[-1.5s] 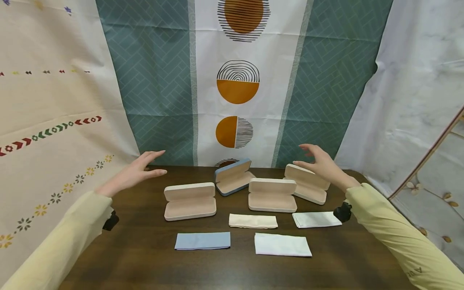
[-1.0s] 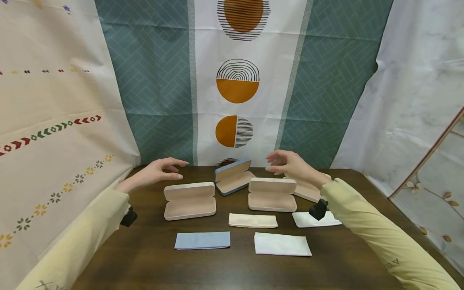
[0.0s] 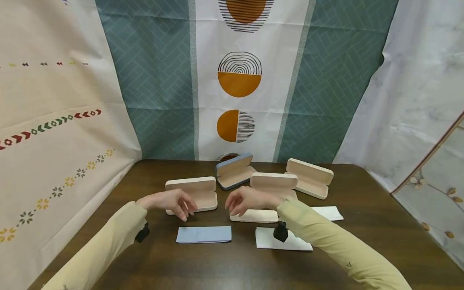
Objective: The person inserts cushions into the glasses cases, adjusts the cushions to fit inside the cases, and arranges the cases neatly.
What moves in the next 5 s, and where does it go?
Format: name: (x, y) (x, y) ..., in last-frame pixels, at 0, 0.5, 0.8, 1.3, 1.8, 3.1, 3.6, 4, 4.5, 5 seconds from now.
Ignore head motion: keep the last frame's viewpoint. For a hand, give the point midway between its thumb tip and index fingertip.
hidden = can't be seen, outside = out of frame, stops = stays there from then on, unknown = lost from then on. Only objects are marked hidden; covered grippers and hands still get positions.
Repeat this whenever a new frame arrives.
folded blue cloth: (204, 234) (204, 234) (204, 235) (204, 232) (205, 214) (194, 199) stops
left hand: (188, 216) (184, 226) (184, 230) (181, 228) (182, 213) (173, 202) (172, 203) (171, 205) (169, 206) (163, 196)
right hand: (227, 212) (224, 228) (225, 231) (225, 226) (225, 209) (213, 196) (211, 196) (210, 197) (211, 197) (213, 191)

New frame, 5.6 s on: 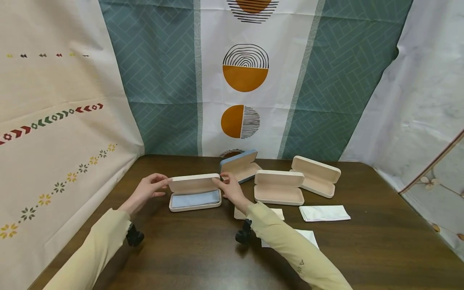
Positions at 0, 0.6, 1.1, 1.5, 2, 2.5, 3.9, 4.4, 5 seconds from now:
white glasses case: (195, 191) (195, 191) (195, 192) (195, 192) (195, 193) (195, 194) (195, 198) (192, 196) (184, 187)
left hand: (166, 180) (169, 181) (170, 182) (170, 184) (170, 188) (170, 189) (173, 195) (170, 192) (162, 184)
right hand: (215, 177) (213, 175) (213, 176) (213, 179) (214, 184) (215, 187) (212, 197) (209, 194) (201, 185)

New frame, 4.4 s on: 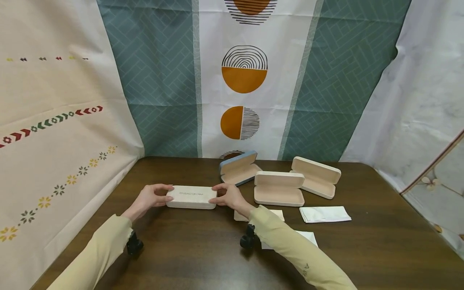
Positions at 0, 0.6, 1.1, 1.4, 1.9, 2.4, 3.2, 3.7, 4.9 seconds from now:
white glasses case: (191, 197) (184, 189) stops
folded cream cloth: (244, 216) (244, 216) (244, 216) (244, 216) (244, 216) (244, 216) (244, 216) (259, 215) (265, 199)
left hand: (170, 194) (161, 186) (159, 183) (159, 182) (164, 173) (213, 180) (238, 208) (239, 211) (244, 193)
right hand: (208, 196) (201, 186) (198, 183) (199, 182) (218, 176) (247, 189) (276, 213) (275, 215) (284, 194)

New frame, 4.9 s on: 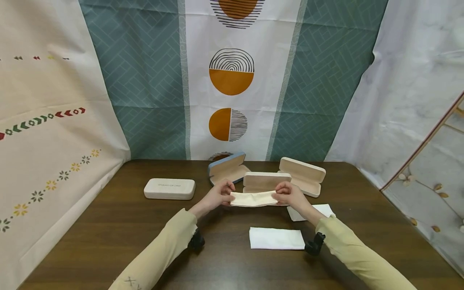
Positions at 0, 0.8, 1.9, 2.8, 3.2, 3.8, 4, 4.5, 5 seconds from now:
folded cream cloth: (254, 199) (268, 192) (268, 194) stops
left hand: (233, 194) (248, 190) (248, 194) (246, 176) (248, 175) (249, 174) (250, 175) (250, 180) (250, 182)
right hand: (272, 194) (286, 191) (285, 193) (290, 180) (287, 177) (284, 175) (284, 175) (286, 178) (287, 183)

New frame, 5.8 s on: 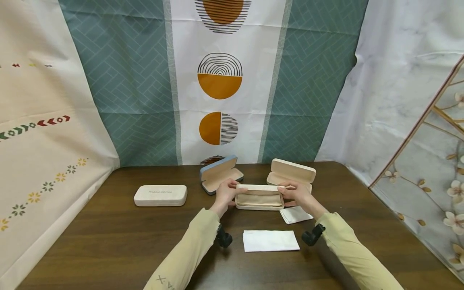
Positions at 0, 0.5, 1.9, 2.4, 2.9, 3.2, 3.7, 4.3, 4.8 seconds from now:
white glasses case: (260, 196) (261, 196) (257, 199) (237, 204) (218, 210) (206, 214) (179, 218) (149, 223) (146, 223)
left hand: (242, 188) (241, 191) (236, 196) (217, 201) (197, 208) (185, 213) (159, 218) (127, 220) (125, 220)
right hand: (277, 188) (277, 192) (273, 196) (257, 203) (239, 206) (227, 209) (204, 215) (174, 221) (173, 219)

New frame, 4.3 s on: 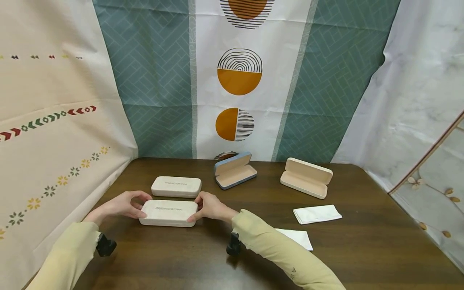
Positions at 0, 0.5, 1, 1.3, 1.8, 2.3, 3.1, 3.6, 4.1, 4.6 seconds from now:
folded white cloth: (297, 238) (297, 238) (297, 238) (297, 238) (297, 238) (297, 238) (292, 234) (288, 224) (275, 201) (263, 190)
left hand: (146, 209) (143, 208) (153, 193) (178, 186) (234, 197) (258, 223) (261, 233) (256, 223) (249, 198) (239, 188)
right hand: (190, 213) (188, 211) (226, 195) (251, 192) (278, 208) (293, 227) (298, 234) (294, 217) (283, 197) (274, 186)

